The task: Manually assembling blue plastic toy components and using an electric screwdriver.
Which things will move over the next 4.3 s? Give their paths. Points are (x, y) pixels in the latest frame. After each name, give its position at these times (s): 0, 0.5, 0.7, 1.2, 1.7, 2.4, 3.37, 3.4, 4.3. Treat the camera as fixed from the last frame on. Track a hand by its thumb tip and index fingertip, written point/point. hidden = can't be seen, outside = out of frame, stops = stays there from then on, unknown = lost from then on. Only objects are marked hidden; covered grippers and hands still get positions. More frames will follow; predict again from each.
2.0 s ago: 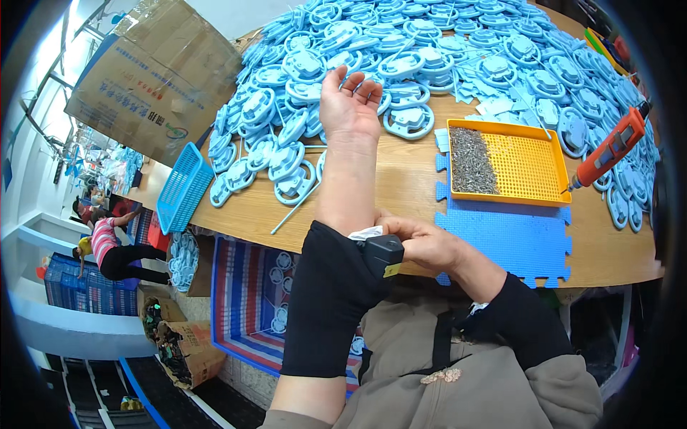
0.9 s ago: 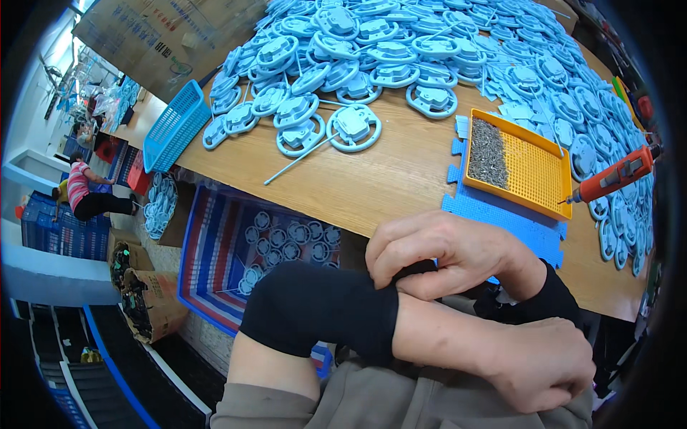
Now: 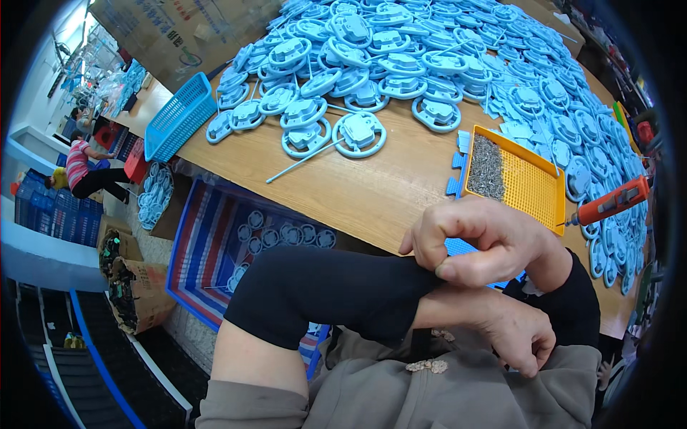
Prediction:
left hand: (526, 370)/(527, 369) (501, 362)/(507, 358) (513, 347)/(520, 337) (384, 47)/(379, 51) (279, 64)/(280, 72) (231, 71)/(237, 77) (149, 95)/(156, 96) (145, 93)/(153, 97) (263, 113)/(261, 113)
right hand: (440, 273)/(441, 267) (442, 330)/(444, 316) (407, 233)/(411, 226) (290, 351)/(244, 314) (275, 423)/(274, 415) outside outside outside (115, 408)/(117, 403)

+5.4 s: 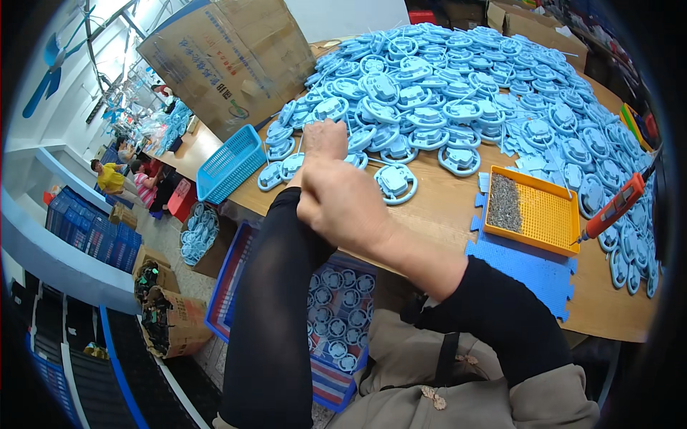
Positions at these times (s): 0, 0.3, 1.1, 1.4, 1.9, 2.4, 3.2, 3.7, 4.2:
left hand: (343, 135)/(337, 134) (345, 126)/(338, 126) (317, 114)/(318, 117) (311, 113)/(312, 115) (297, 107)/(300, 108) (295, 125)/(300, 123) (295, 117)/(299, 113) (313, 87)/(318, 86) (347, 146)/(349, 145)
right hand: (307, 192)/(315, 188) (316, 218)/(322, 215) (350, 249)/(345, 250) (330, 286)/(324, 268) (324, 289)/(325, 274) (330, 283)/(331, 278) (336, 254)/(331, 248) (350, 307)/(349, 302) (310, 247)/(302, 236)

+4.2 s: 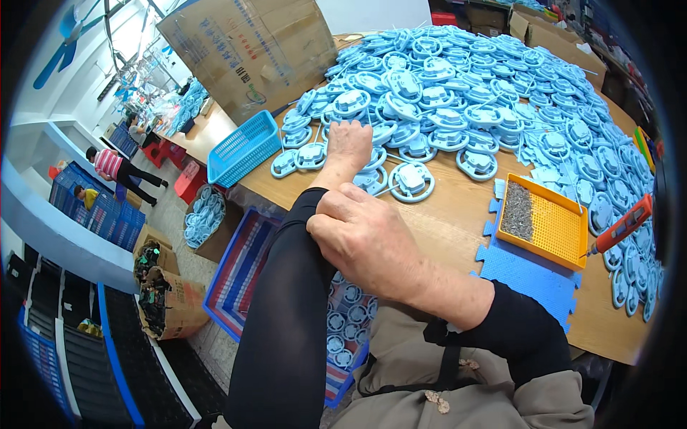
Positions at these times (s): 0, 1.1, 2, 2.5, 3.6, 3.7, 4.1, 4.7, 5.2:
left hand: (363, 139)/(365, 138) (384, 149)/(383, 150) (398, 145)/(390, 144) (417, 146)/(408, 144) (409, 153)/(408, 152) (409, 153)/(408, 154) (426, 155)/(420, 151) (449, 161)/(440, 158) (458, 167)/(452, 164)
right hand: (326, 240)/(319, 227) (334, 285)/(331, 276) (341, 251)/(343, 246) (340, 257)/(336, 249) (367, 214)/(369, 213) (369, 213)/(373, 214) (383, 209)/(383, 215) (401, 228)/(408, 235) (413, 225)/(415, 236)

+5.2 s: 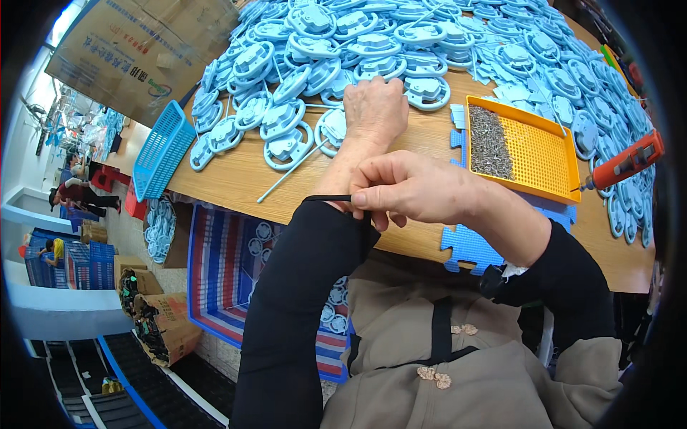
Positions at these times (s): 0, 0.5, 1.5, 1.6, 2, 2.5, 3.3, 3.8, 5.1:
left hand: (401, 99)/(392, 97) (421, 103)/(415, 100) (388, 96)/(379, 96) (395, 98)/(384, 98) (412, 112)/(406, 109) (437, 145)/(427, 134) (448, 136)/(445, 124) outside unknown
right hand: (349, 200)/(357, 212) (332, 198)/(333, 191) (361, 252)/(363, 254) (363, 257)/(362, 258) (345, 171)/(341, 178) (372, 194)/(352, 191) (354, 180)/(339, 175) (533, 57)/(506, 82) (334, 321)/(320, 319)

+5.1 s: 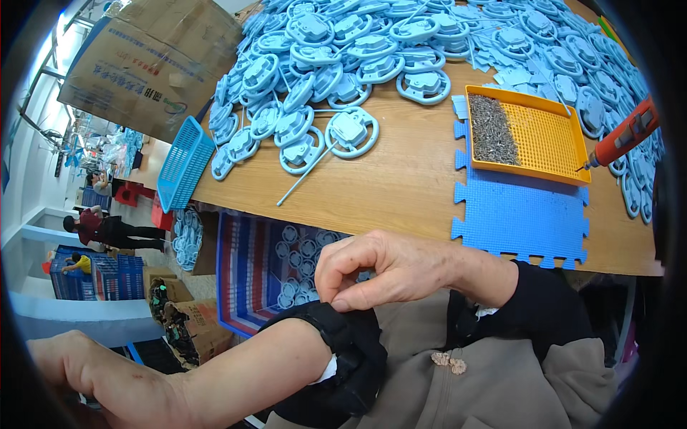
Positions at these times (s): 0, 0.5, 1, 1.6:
right hand: (341, 308)/(329, 306) (348, 319)/(326, 309) (351, 321)/(345, 299) (385, 287)/(387, 286)

